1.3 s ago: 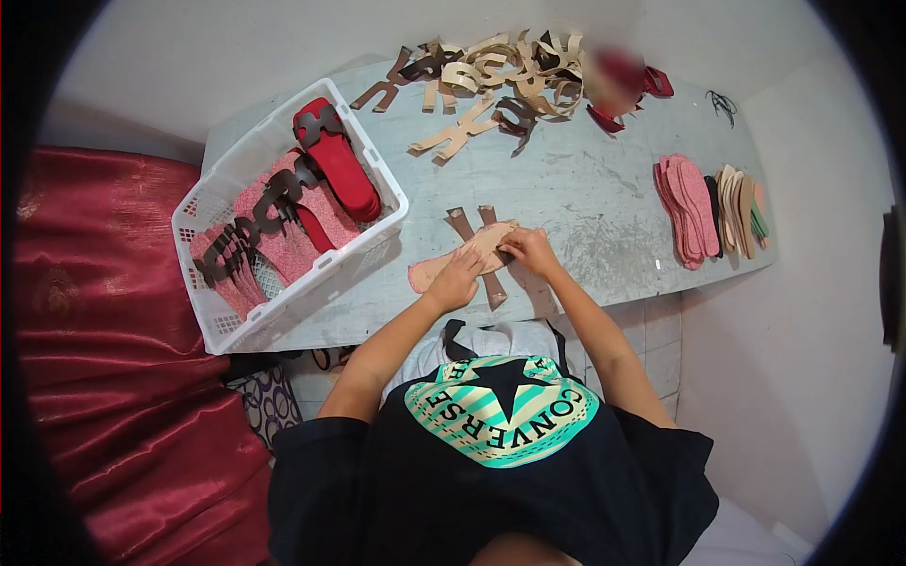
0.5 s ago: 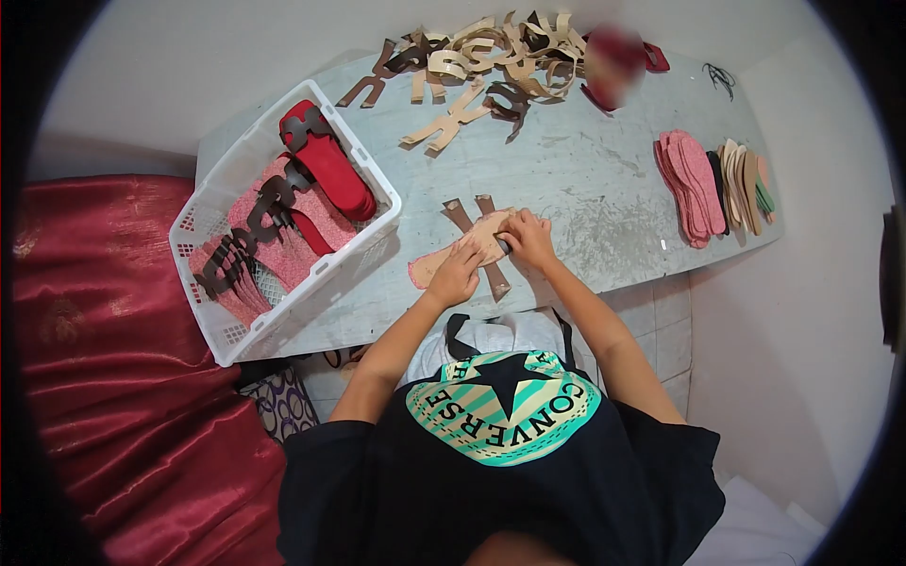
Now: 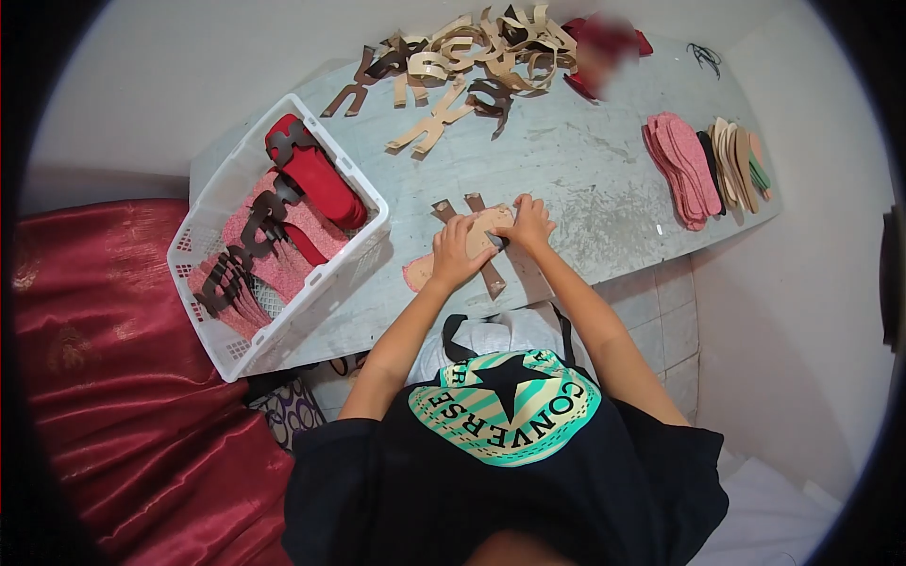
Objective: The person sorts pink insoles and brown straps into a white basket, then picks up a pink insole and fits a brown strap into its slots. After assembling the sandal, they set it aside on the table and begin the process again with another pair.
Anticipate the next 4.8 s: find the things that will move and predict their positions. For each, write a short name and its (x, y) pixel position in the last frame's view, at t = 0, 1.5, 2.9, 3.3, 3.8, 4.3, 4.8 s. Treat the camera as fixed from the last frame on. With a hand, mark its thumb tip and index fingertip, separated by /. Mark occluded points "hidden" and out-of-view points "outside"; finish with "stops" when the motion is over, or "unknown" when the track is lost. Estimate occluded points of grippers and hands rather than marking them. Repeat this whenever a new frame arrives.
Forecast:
left hand: (490, 248)/(476, 218) (501, 246)/(481, 209) (478, 209)/(468, 181) (477, 206)/(470, 202) (483, 213)/(478, 214) (483, 225)/(482, 211) (477, 231)/(483, 215)
right hand: (494, 233)/(516, 202) (502, 249)/(535, 209) (498, 247)/(539, 194) (497, 247)/(542, 195) unknown

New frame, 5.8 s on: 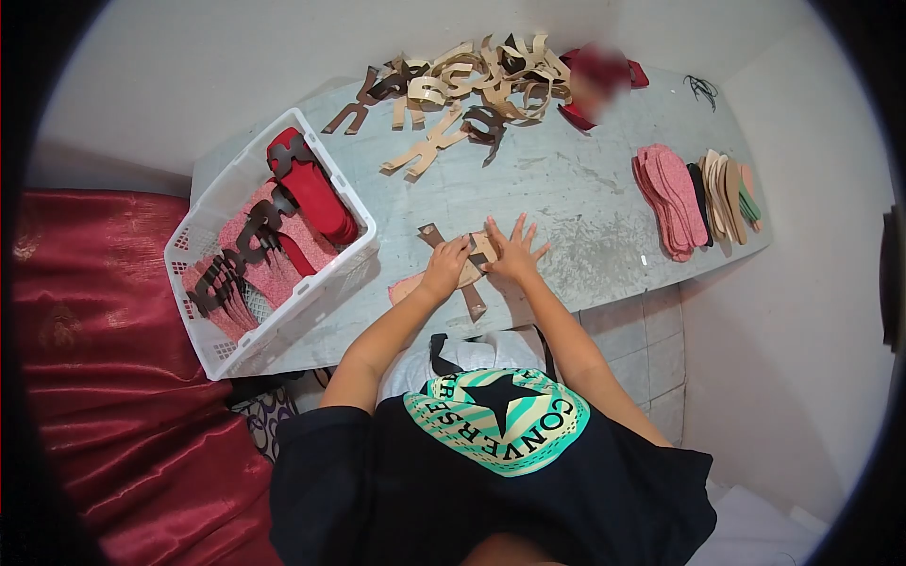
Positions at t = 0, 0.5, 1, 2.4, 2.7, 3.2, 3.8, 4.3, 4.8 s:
left hand: (464, 262)/(469, 246) (465, 262)/(470, 246) (471, 284)/(465, 263) (469, 280)/(464, 274) (457, 260)/(454, 258) (455, 256)/(450, 254) (454, 256)/(449, 256) (452, 256)/(454, 244) (456, 256)/(465, 248)
right hand: (484, 273)/(490, 218) (483, 271)/(467, 235) stops

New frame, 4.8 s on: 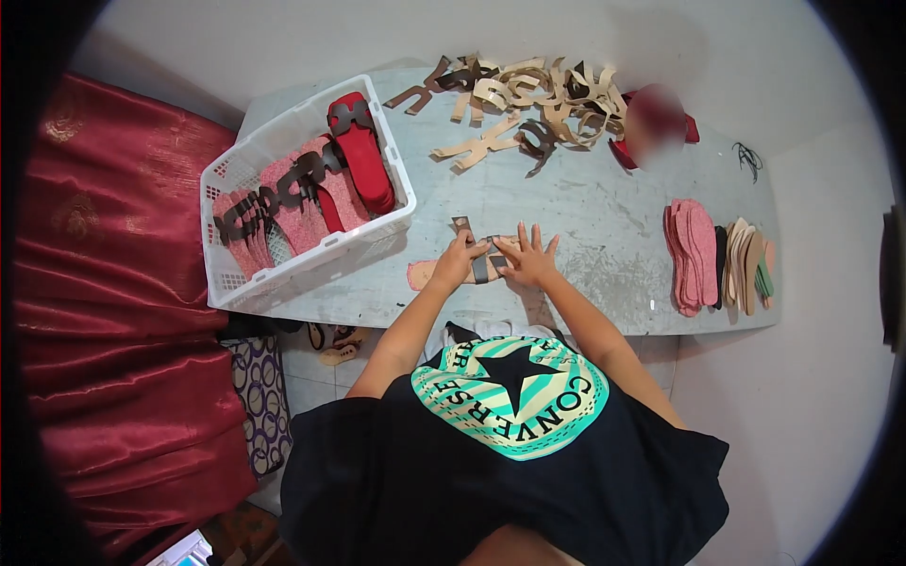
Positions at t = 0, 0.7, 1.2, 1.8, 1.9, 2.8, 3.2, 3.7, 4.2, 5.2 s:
left hand: (480, 252)/(490, 248) (479, 255)/(489, 247) (476, 254)/(471, 236) (476, 251)/(445, 220) (474, 247)/(442, 218) (475, 251)/(477, 251) (475, 261)/(479, 256) (479, 280)/(480, 263) stops
right hand: (499, 272)/(497, 241) (500, 269)/(495, 240) (507, 266)/(487, 255) (505, 271)/(484, 267) (505, 269)/(485, 267) (512, 268)/(483, 265) (511, 266)/(485, 262) stops

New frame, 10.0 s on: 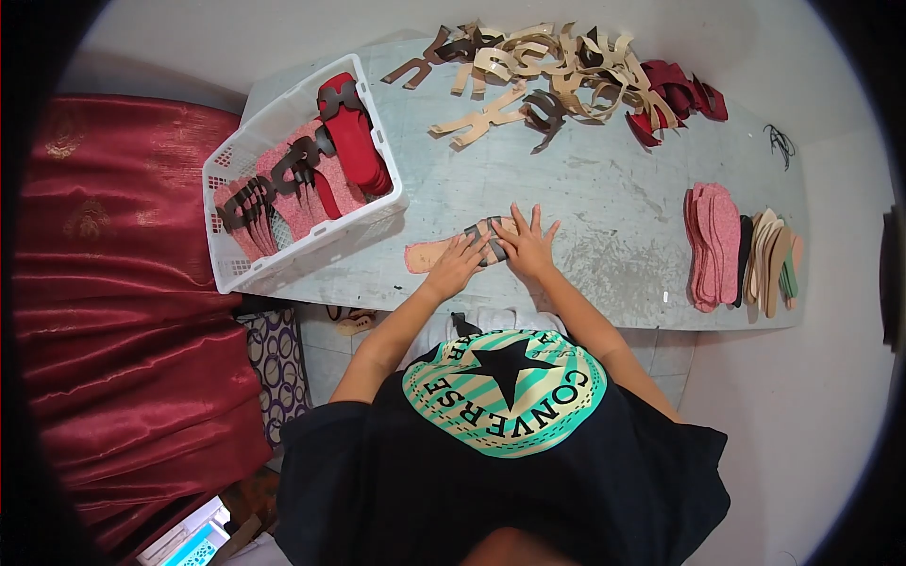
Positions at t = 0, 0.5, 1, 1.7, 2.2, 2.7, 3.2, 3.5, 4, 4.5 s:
pink insole with tan underside: (463, 248) (463, 249) (466, 247) (465, 247) (458, 235) (448, 254) (395, 280) (366, 290) (310, 305) (281, 272)
brown H-shaped strap: (487, 242) (486, 241) (488, 239) (487, 239) (480, 230) (472, 248) (409, 275) (375, 287) (309, 293) (280, 260)
left hand: (480, 270)/(489, 250) (484, 272)/(491, 246) (491, 264)/(493, 244) (492, 261)/(489, 248) (485, 250)/(486, 236) (464, 262)/(471, 244) (396, 292)/(400, 274) (375, 300)/(364, 286) (315, 294)/(307, 289) (286, 260)/(279, 252)
right hand: (501, 243)/(493, 225) (502, 244)/(494, 225) (502, 242)/(495, 224) (503, 242)/(495, 226) (497, 239)/(494, 220) (502, 253)/(484, 234) (439, 265)/(415, 264) (394, 269)/(374, 271) (317, 288)/(304, 278) (289, 254)/(275, 242)

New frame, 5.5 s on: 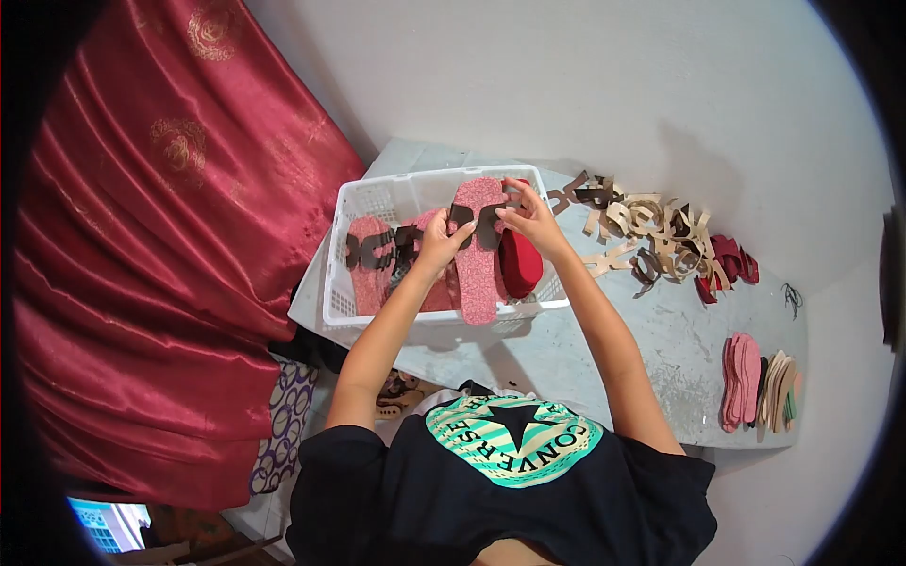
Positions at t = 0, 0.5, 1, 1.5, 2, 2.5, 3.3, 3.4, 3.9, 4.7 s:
left hand: (474, 223)/(468, 213) (475, 213)/(465, 211) (481, 228)/(468, 218) (477, 233)/(466, 232) (476, 236)/(472, 236) (476, 235)/(460, 238) (477, 236)/(467, 237) (476, 237)/(467, 238) (470, 245)/(466, 248) (467, 252)/(464, 260)
right hand: (499, 215)/(502, 183) (525, 225)/(522, 212) (502, 266)/(498, 259) (476, 298)/(480, 295) (476, 302)/(488, 303) (476, 306)/(486, 305) (477, 305)/(485, 303) (477, 307)/(485, 304) (478, 307)/(486, 300) (490, 288)/(494, 289)

